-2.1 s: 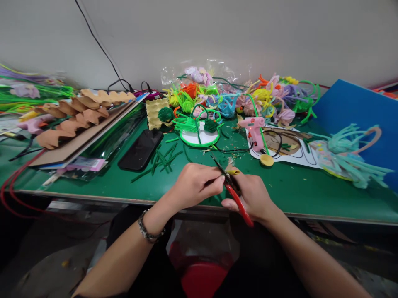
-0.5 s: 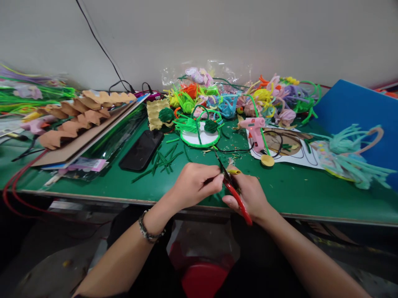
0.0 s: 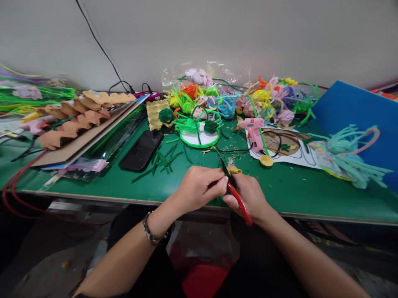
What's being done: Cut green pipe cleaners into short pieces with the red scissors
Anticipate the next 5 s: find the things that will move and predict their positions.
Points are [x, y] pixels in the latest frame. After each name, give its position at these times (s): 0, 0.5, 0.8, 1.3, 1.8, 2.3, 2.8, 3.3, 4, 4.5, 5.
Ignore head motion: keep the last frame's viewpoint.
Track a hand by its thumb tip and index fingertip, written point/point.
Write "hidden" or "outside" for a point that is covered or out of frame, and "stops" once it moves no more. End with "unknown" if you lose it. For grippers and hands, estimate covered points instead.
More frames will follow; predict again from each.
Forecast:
red-handled scissors: [230, 181] [230, 182] [231, 181] [232, 181] [255, 156] [251, 163] [252, 163] [238, 169] [234, 173] [231, 175] [230, 175]
short dark green pipe cleaner: [225, 171] [226, 171] [228, 172] [226, 171] [231, 187] [232, 176] [231, 175] [221, 155] [229, 165] [227, 166] [225, 166]
left hand: [226, 179]/[212, 193] [228, 180]/[216, 193] [231, 182]/[218, 195] [228, 179]/[214, 194] [239, 181]/[233, 200] [235, 178]/[226, 196] [235, 182]/[225, 192] [220, 162]/[221, 174] [228, 175]/[222, 190] [225, 173]/[221, 188] [224, 173]/[218, 188]
right hand: [223, 197]/[227, 185] [224, 200]/[227, 188] [225, 199]/[226, 188] [221, 195]/[230, 188] [245, 165]/[238, 169] [233, 173]/[231, 177] [234, 172]/[238, 172] [225, 177]/[235, 172] [220, 180]/[228, 175] [220, 180]/[227, 175] [222, 177]/[226, 176]

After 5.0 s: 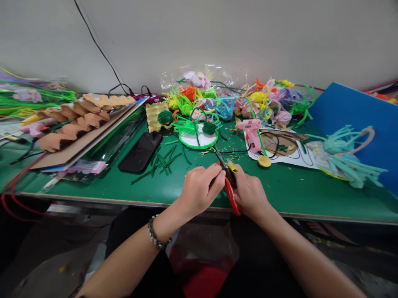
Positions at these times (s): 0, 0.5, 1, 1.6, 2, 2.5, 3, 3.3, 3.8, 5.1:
red-handled scissors: [228, 175] [229, 174] [230, 177] [230, 178] [230, 178] [231, 179] [231, 178] [232, 178] [231, 178] [234, 170]
right hand: [220, 178]/[224, 176] [219, 180]/[225, 179] [216, 193]/[225, 177] [220, 194]/[228, 179] [220, 196]/[228, 181] [220, 203]/[229, 182] [221, 200]/[228, 183] [225, 201]/[229, 183] [225, 199]/[228, 184] [227, 184]/[231, 181]

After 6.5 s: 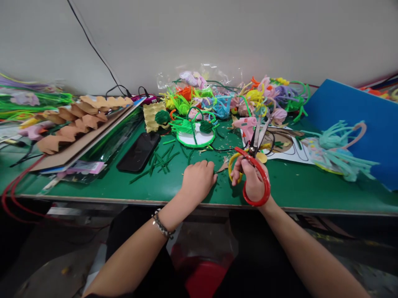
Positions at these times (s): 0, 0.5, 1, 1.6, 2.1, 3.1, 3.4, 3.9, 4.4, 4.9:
red-handled scissors: [252, 156] [249, 158] [241, 160] [227, 172] [226, 172] [227, 173] [227, 177] [225, 175] [226, 177] [230, 177]
short dark green pipe cleaner: [213, 173] [209, 170] [210, 154] [219, 157] [223, 162] [221, 160] [220, 161] [220, 162] [221, 162] [226, 164]
left hand: [213, 174]/[210, 172] [202, 173]/[200, 175] [210, 157]/[211, 159] [221, 163]/[219, 170] [223, 169]/[220, 178] [222, 169]/[214, 183] [220, 168]/[213, 181] [220, 168]/[212, 182] [221, 170]/[213, 185] [225, 173]/[217, 187]
right hand: [240, 159]/[236, 167] [236, 162]/[234, 168] [231, 166]/[228, 170] [217, 183]/[220, 176] [217, 187]/[217, 174] [221, 193]/[223, 182] [221, 195]/[222, 185] [221, 197]/[219, 185] [223, 200]/[226, 190] [227, 200]/[226, 188]

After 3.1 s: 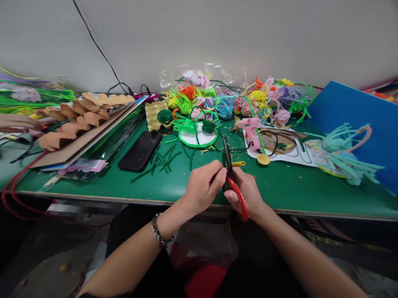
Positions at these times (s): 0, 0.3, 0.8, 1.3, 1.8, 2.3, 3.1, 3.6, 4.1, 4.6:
right hand: [224, 195]/[226, 183] [225, 197]/[225, 186] [224, 199]/[222, 186] [227, 202]/[229, 191] [231, 202]/[229, 190] [229, 204]/[225, 188] [223, 199]/[226, 186] [223, 195]/[227, 186] [228, 203]/[225, 188] [226, 203]/[227, 190]

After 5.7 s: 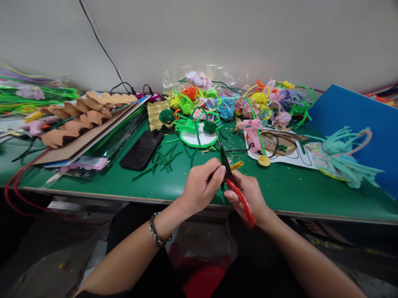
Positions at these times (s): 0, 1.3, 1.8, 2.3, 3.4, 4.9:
red-handled scissors: [229, 175] [250, 159] [250, 161] [252, 160] [230, 175] [229, 178]
short dark green pipe cleaner: [223, 164] [226, 172] [237, 183] [233, 172] [226, 165] [223, 166]
left hand: [224, 168]/[215, 183] [231, 167]/[223, 180] [239, 183]/[232, 189] [236, 177]/[234, 192] [227, 172]/[214, 189] [224, 172]/[215, 187]
right hand: [224, 196]/[227, 188] [238, 166]/[236, 172] [239, 171]/[235, 177] [234, 166]/[237, 174] [219, 185]/[226, 177] [221, 194]/[225, 179]

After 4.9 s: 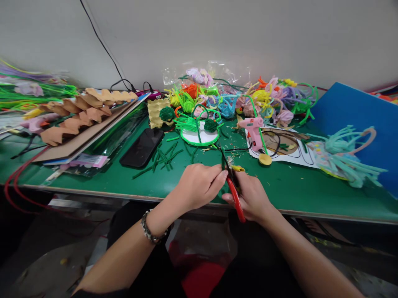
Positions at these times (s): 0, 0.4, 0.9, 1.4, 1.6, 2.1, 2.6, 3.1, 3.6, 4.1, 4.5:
red-handled scissors: [231, 176] [233, 176] [233, 176] [233, 175] [233, 176] [233, 177] [232, 177] [240, 168] [237, 175] [243, 172] [242, 179]
left hand: [225, 171]/[216, 186] [231, 177]/[218, 191] [229, 175]/[216, 191] [227, 173]/[214, 190] [226, 173]/[214, 190] [227, 174]/[213, 191] [227, 174]/[213, 191] [227, 174]/[212, 190] [226, 175]/[211, 190] stops
right hand: [223, 192]/[226, 178] [225, 197]/[223, 175] [224, 199]/[227, 179] [226, 192]/[227, 177] [227, 199]/[226, 176] [224, 200]/[229, 179] [223, 201]/[231, 183] [231, 188]/[233, 180] [227, 194]/[228, 177] [235, 192]/[235, 177] [233, 199]/[240, 185]

